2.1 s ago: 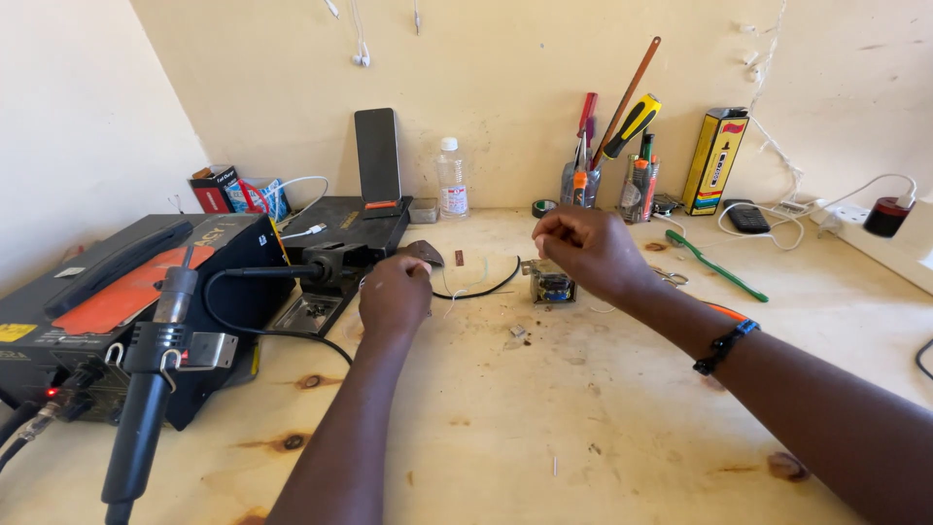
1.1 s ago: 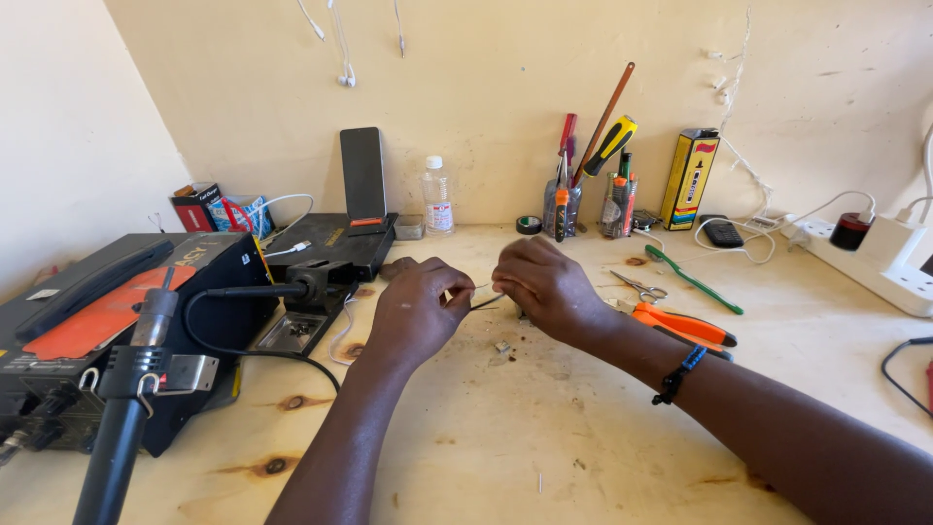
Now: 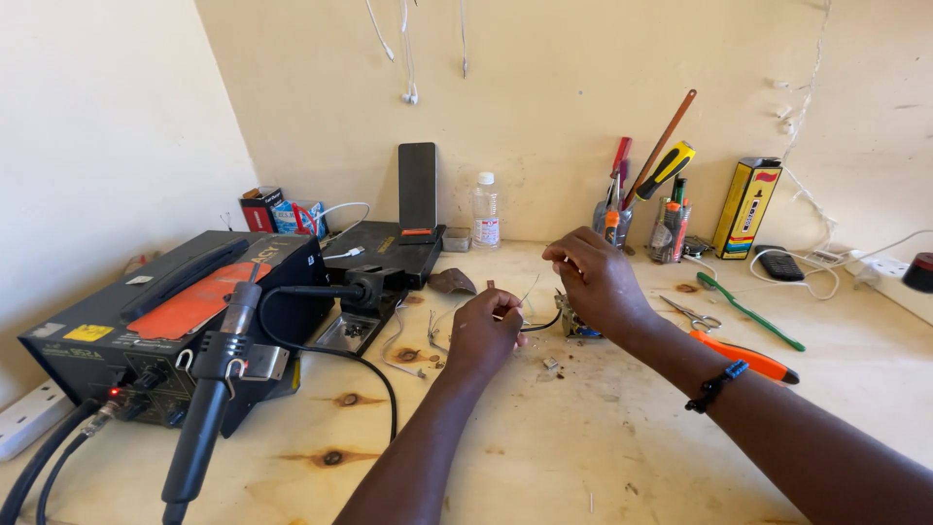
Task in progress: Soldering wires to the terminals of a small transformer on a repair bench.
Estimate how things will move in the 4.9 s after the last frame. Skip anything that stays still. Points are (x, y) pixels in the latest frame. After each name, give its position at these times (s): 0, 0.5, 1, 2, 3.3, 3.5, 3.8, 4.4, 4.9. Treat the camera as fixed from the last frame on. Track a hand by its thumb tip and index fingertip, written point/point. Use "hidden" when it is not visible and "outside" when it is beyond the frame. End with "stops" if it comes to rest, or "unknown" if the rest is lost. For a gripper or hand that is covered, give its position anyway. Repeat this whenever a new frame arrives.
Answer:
small metal scissors: (692, 316) (692, 316) (692, 316) (692, 316) (706, 315) (703, 313) (690, 301) (630, 234) (568, 269)
left hand: (515, 314)/(520, 309) (526, 313)/(526, 306) (524, 319)/(528, 314) (515, 308)/(519, 308) (513, 303)/(520, 301) (512, 303)/(518, 302) (510, 299)/(516, 297) (515, 297)/(523, 299) (506, 287)/(514, 290)
right hand: (558, 259)/(550, 258) (535, 290)/(539, 294) (525, 272)/(526, 277) (684, 323)/(692, 309) (704, 329)/(714, 318) (710, 327)/(720, 320) (696, 310)/(695, 297) (619, 250)/(623, 248) (570, 278)/(566, 282)

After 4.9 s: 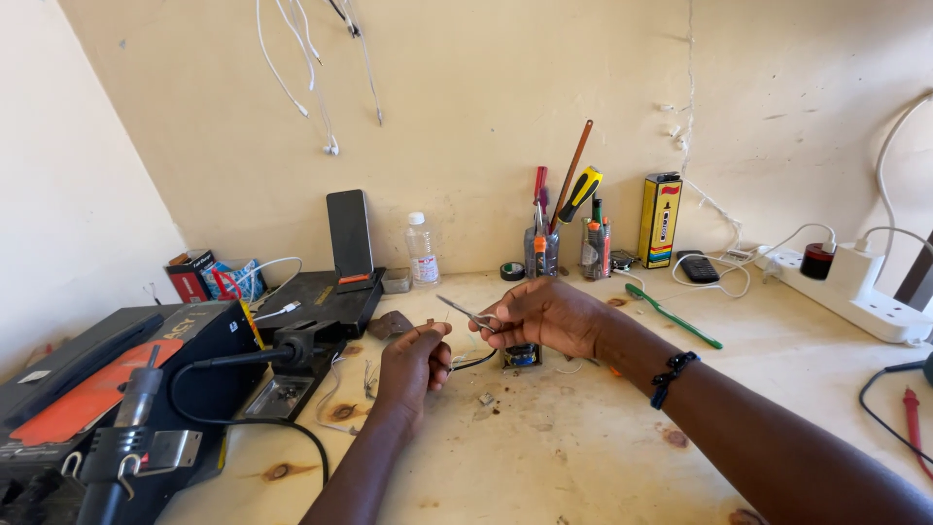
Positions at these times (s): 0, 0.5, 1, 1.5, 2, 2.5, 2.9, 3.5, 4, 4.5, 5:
short black wire: (471, 363) (467, 358) (470, 360) (470, 359) (467, 362) (463, 343) (451, 343) (456, 353) (451, 346) (456, 350) (459, 350)
small metal scissors: (471, 315) (485, 319) (567, 280) (598, 304) (633, 331) stops
right hand: (497, 314)/(494, 318) (494, 339)/(478, 316) (569, 283)/(563, 278) (520, 289)/(504, 281) (458, 329)/(462, 330) (475, 321)/(476, 342) (466, 297)/(461, 332) (461, 329)/(467, 334) (463, 321)/(458, 336) (455, 331)/(461, 332) (470, 327)/(481, 343)

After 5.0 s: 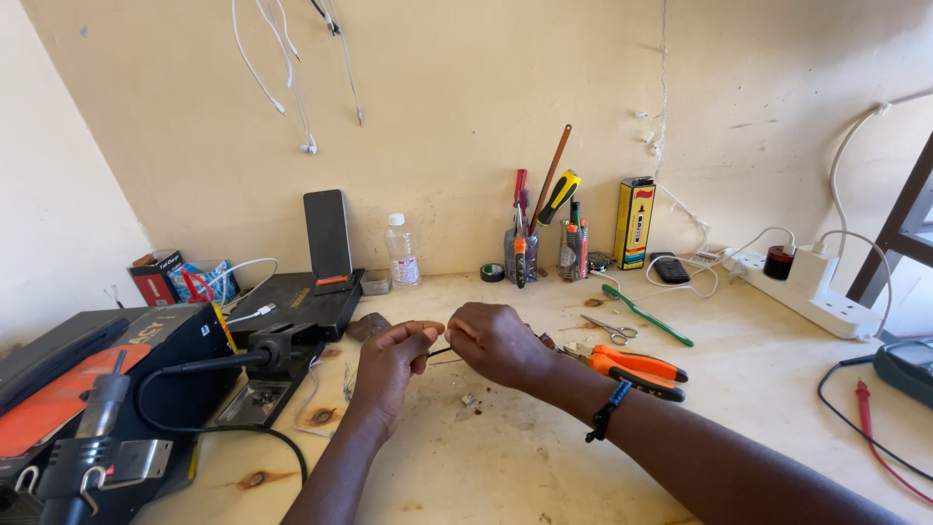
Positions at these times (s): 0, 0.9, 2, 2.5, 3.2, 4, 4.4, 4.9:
left hand: (435, 333)/(444, 330) (421, 331)/(429, 325) (432, 331)/(437, 327) (428, 331)/(433, 329) (443, 341)/(446, 335) (438, 332)/(432, 351) (435, 332)/(451, 335) (436, 338)/(445, 331)
right hand: (451, 328)/(462, 343) (458, 315)/(443, 307) (448, 325)/(450, 338) (441, 326)/(438, 327) (451, 319)/(461, 337) (437, 333)/(442, 335) (446, 327)/(456, 334) (458, 315)/(464, 327)

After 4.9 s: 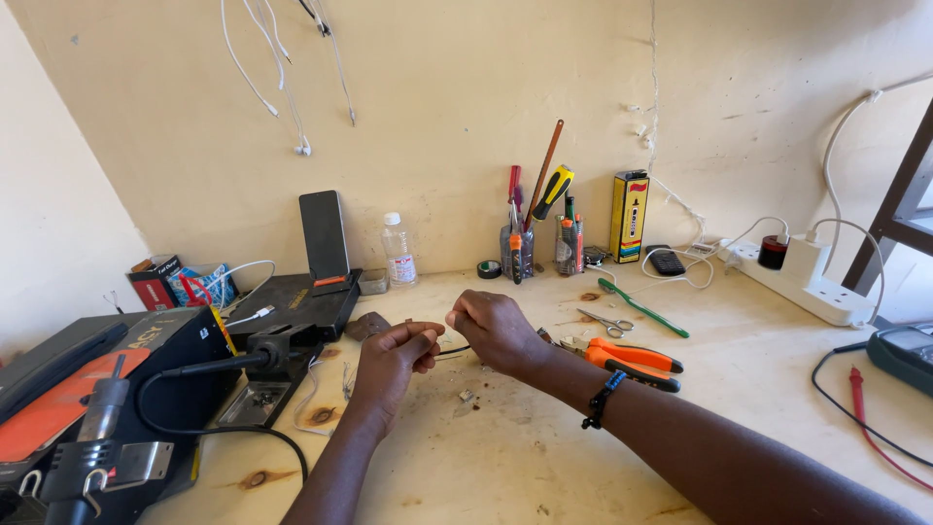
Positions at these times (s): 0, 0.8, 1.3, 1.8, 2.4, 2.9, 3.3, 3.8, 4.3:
short black wire: (452, 350) (453, 351) (452, 353) (419, 320) (439, 323) (451, 325) (443, 331) (441, 339) (453, 345)
left hand: (432, 336)/(441, 328) (434, 337)/(437, 331) (436, 340)/(442, 335) (381, 317)/(387, 312) (434, 360)/(436, 362) (457, 361)/(451, 355) (425, 341)/(427, 333) (421, 341)/(425, 333) (430, 341)/(437, 335)
right hand: (453, 312)/(459, 323) (457, 303)/(457, 326) (441, 325)/(434, 322) (466, 297)/(467, 299) (370, 353)/(369, 352) (319, 403)/(326, 398) (410, 294)/(390, 248) (496, 324)/(485, 324) (496, 314)/(471, 312)

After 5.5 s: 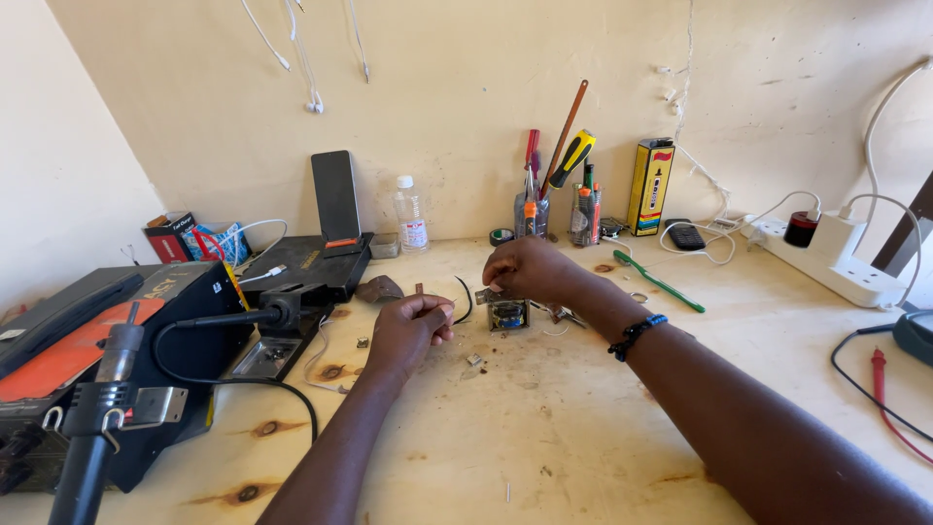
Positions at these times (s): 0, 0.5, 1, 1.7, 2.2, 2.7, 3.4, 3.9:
short black wire: (468, 312) (469, 312) (470, 311) (470, 311) (464, 310) (452, 312) (440, 309) (436, 311)
left hand: (448, 311)/(454, 309) (447, 312)/(454, 309) (447, 314)/(455, 312) (450, 316)/(457, 313) (428, 306)/(432, 301) (414, 300)/(417, 298) (420, 291)/(423, 292) (412, 295)/(413, 292)
right hand: (492, 286)/(484, 285) (495, 277)/(488, 275) (500, 280)/(487, 284) (503, 276)/(491, 282) (476, 272)/(470, 272) (453, 274)/(457, 284) (462, 310)/(454, 322) (453, 318)/(450, 318)

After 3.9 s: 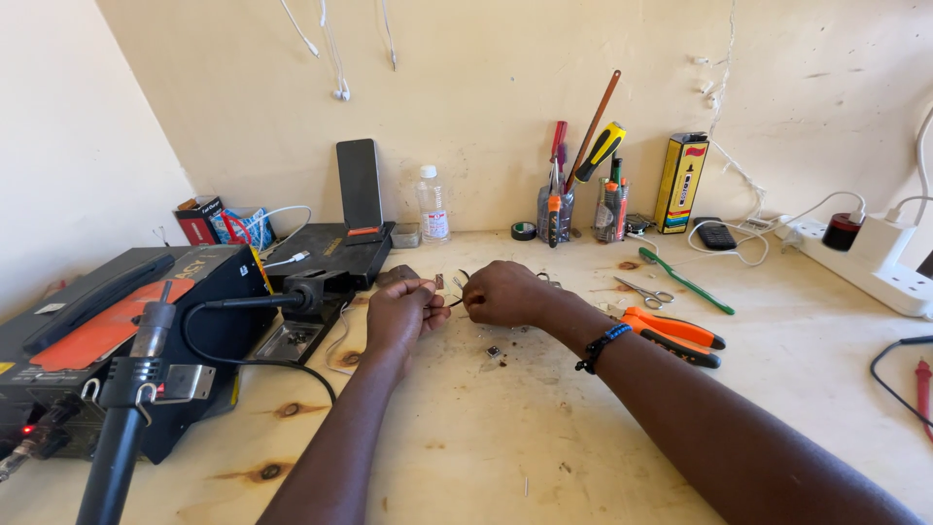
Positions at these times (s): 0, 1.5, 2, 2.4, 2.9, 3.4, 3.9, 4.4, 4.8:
short black wire: (455, 303) (473, 288) (466, 285) (433, 299) (437, 300) (448, 311) (473, 290) (476, 288) hidden
black soldering iron: (273, 300) (255, 287) (311, 200) (446, 216) (448, 245) (505, 240) (530, 247) (496, 268) (481, 274)
left hand: (431, 286)/(433, 283) (466, 302)/(468, 301) (445, 293)/(443, 290) (391, 277)/(403, 287) (407, 291)/(412, 303) (413, 309)/(416, 305) (449, 298)/(451, 298) (456, 293)/(461, 291) (454, 292)/(457, 290)
right hand: (471, 310)/(468, 311) (261, 324)/(254, 291) (319, 209)/(303, 205) (459, 187)/(455, 198) (437, 237)/(452, 233) (511, 216)/(514, 220) (507, 253)/(512, 240) (485, 277)/(473, 263) (477, 304)/(458, 273)

